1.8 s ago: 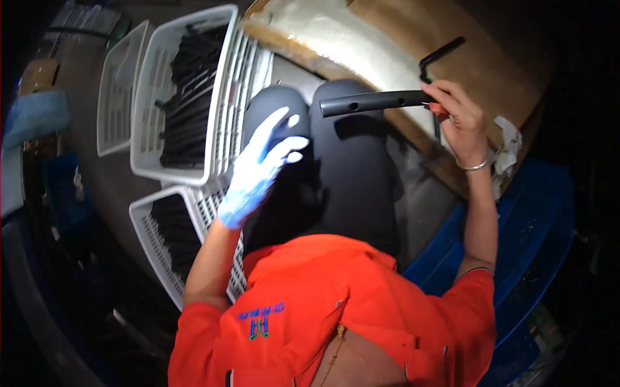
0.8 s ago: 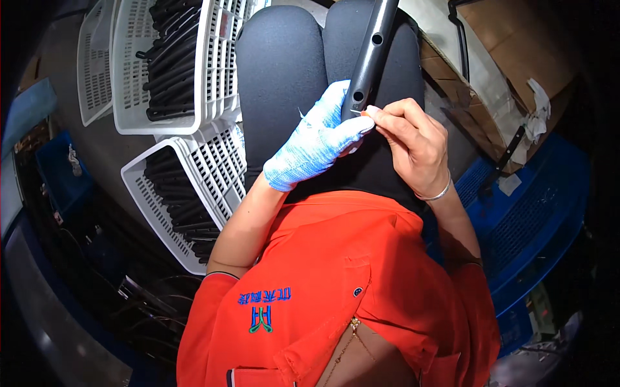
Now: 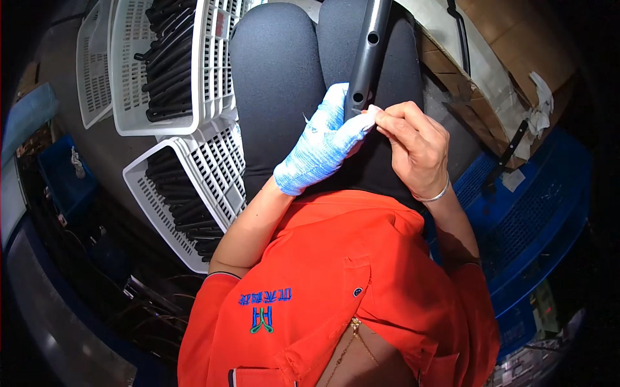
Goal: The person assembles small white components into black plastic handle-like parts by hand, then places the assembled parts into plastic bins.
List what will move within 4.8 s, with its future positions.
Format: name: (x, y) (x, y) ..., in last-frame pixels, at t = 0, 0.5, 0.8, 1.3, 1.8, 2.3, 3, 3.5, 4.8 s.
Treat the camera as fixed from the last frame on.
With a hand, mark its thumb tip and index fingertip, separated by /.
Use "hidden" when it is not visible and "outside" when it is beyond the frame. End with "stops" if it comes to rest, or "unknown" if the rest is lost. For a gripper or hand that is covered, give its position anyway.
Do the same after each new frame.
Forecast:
black bent plastic handle: (368, 58) (370, 54) (361, 50) (375, 58) (363, 58) (363, 61) (361, 60) (363, 59) (390, 64)
small red craft knife: (370, 113) (372, 109) (382, 98) (400, 79) (396, 106) (375, 114) (376, 114) (377, 114) (428, 35)
left hand: (368, 113)/(362, 104) (367, 112)/(357, 108) (344, 95)/(373, 105) (364, 115)/(377, 109) (371, 119)/(373, 103) (371, 117)/(368, 102) (366, 125)/(373, 110) (364, 139)/(373, 112) (364, 131)/(366, 140)
right hand: (386, 124)/(379, 113) (390, 123)/(381, 110) (407, 102)/(404, 79) (371, 87)/(367, 66) (400, 111)/(400, 88) (396, 130)/(384, 113) (394, 130)/(385, 117) (395, 131)/(385, 116) (396, 38)/(413, 1)

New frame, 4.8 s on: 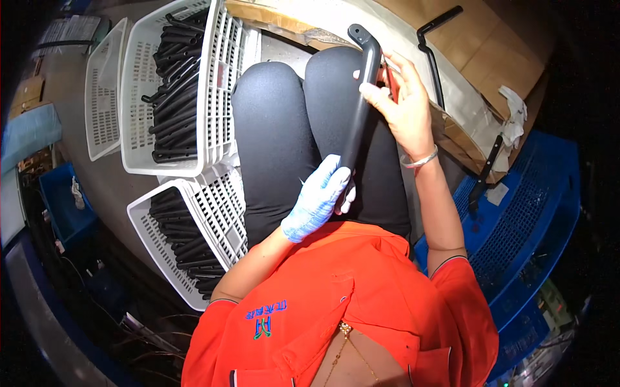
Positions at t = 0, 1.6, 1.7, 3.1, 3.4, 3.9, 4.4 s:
black bent plastic handle: (361, 111) (335, 160) (335, 159) (335, 141) (301, 73) (346, 73) (349, 71)
small red craft knife: (391, 81) (364, 99) (364, 99) (398, 77) (415, 69) (395, 101) (379, 108)
left hand: (345, 169)/(348, 176) (358, 104)/(355, 71) (358, 103)/(355, 72) (332, 79)/(319, 66) (232, 59)/(251, 46) (379, 117)/(361, 82) (379, 117)/(369, 83)
right hand: (365, 89)/(378, 52) (381, 107)/(371, 93) (381, 107)/(371, 93) (407, 87)/(400, 70) (422, 81)/(417, 63) (406, 107)/(400, 88) (401, 120)/(387, 102)

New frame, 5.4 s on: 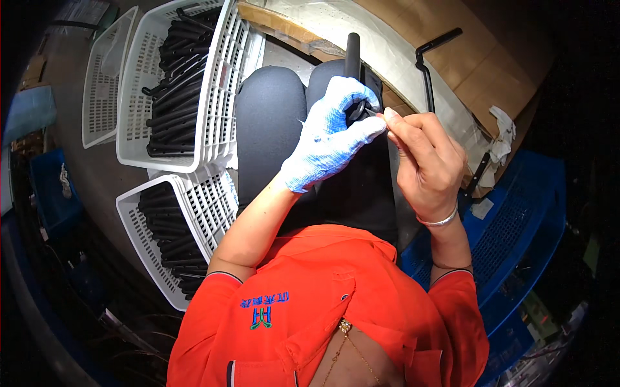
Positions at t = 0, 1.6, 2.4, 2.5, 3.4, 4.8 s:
black bent plastic handle: (353, 77) (299, 108) (178, 80) hidden hidden hidden
black bent plastic handle: (429, 91) (429, 91) (429, 91) (429, 91) (452, 85) (349, 107)
small red craft knife: (382, 116) (376, 154) hidden hidden (462, 103) (353, 154)
left hand: (375, 123)/(369, 103) (257, 96)/(271, 58) (174, 78)/(167, 75) (168, 72)/(170, 73) (232, 83)/(237, 73) (351, 157)/(345, 129)
right hand: (400, 132)/(393, 118) (348, 161)/(353, 140) (398, 96)/(392, 92) (405, 95)/(400, 94) (452, 88)/(452, 88) (366, 162)/(360, 152)

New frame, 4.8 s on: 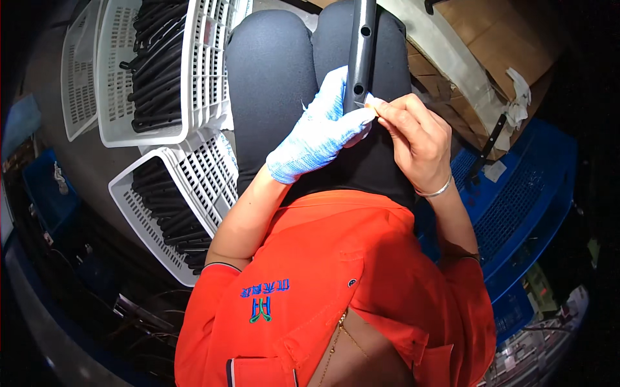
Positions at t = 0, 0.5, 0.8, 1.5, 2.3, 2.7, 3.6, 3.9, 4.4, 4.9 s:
black bent plastic handle: (362, 53) (367, 55) (365, 55) (394, 64) (385, 48) (386, 53) (387, 52) (387, 52) (387, 51) (381, 51)
small red craft knife: (372, 108) (373, 108) (373, 107) (410, 88) (405, 77) (395, 98) (390, 98) (390, 98) (389, 98) (386, 94)
left hand: (372, 113)/(360, 78) (376, 107)/(361, 82) (373, 108)/(363, 87) (348, 86)/(388, 125) (384, 110)/(385, 97) (381, 102)/(379, 93) (385, 103)/(379, 96) (386, 104)/(380, 99) (384, 99)/(377, 98) (384, 97)/(376, 98)
right hand: (387, 118)/(381, 107) (386, 118)/(383, 108) (385, 117)/(382, 108) (400, 68)/(380, 49) (381, 83)/(375, 56) (410, 111)/(401, 93) (406, 120)/(396, 100) (407, 120)/(397, 100) (403, 122)/(395, 100) (403, 119)/(392, 98)

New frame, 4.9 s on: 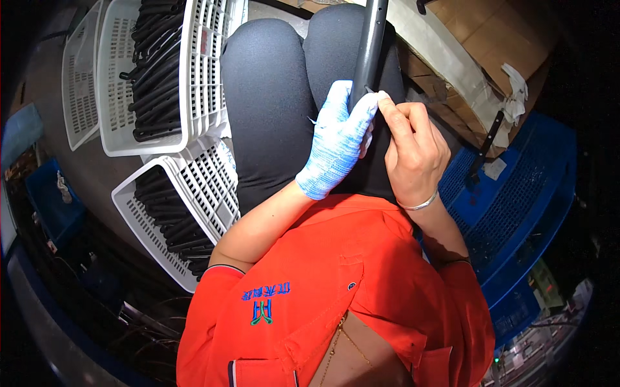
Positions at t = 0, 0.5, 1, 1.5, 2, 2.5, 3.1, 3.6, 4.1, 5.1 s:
black bent plastic handle: (369, 53) (367, 43) (388, 82) (354, 136) (352, 143) (350, 144) (346, 142) (336, 64) (323, 17) (327, 16)
small red craft knife: (377, 96) (412, 92) (431, 18) (407, 52) (411, 52) (398, 70) (391, 64) (428, 50) (436, 57) (377, 59)
left hand: (375, 99)/(368, 100) (361, 90)/(368, 99) (368, 139)/(367, 136) (379, 100)/(368, 57) (385, 78)/(384, 47) (391, 72)/(386, 55) (385, 67)/(381, 61) (293, 28)/(295, 30) (364, 52)/(348, 19) (369, 64)/(368, 44)
right hand: (395, 120)/(382, 100) (400, 87)/(398, 76) (399, 16)/(394, 1) (374, 55)/(373, 49) (422, 62)/(417, 45) (412, 81)/(406, 64) (410, 77)/(404, 65) (437, 59)/(431, 44) (443, 68)/(439, 48) (406, 77)/(391, 58)

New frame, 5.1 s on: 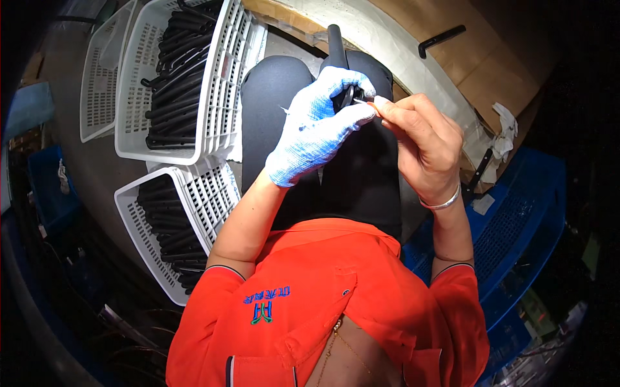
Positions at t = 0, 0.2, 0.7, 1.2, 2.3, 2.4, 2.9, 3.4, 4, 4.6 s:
black bent plastic handle: (338, 66) (340, 64) (333, 64) (336, 60) (205, 53) (207, 50) (191, 55) hidden hidden hidden
small red craft knife: (373, 104) (371, 101) (414, 99) hidden (438, 75) (439, 76) (429, 77) (440, 86) hidden hidden
black bent plastic handle: (199, 13) (199, 13) (199, 13) (199, 13) (199, 13) (199, 13) (199, 13) (232, 11) (198, 15) hidden
left hand: (367, 108)/(368, 91) (371, 108)/(368, 94) (377, 118)/(360, 53) (362, 108)/(368, 78) (196, 32)/(181, 44) (199, 30)/(180, 42) (189, 28)/(187, 30) (231, 8)/(213, 12) (201, 22)/(185, 25) (190, 14)/(182, 20)
right hand: (395, 119)/(384, 104) (397, 119)/(385, 105) (412, 108)/(409, 93) (412, 102)/(412, 89) (434, 77)/(431, 75) (434, 77)/(431, 75) (425, 77)/(422, 74) (437, 86)/(434, 83) (420, 82)/(417, 77) (434, 60)/(433, 58)

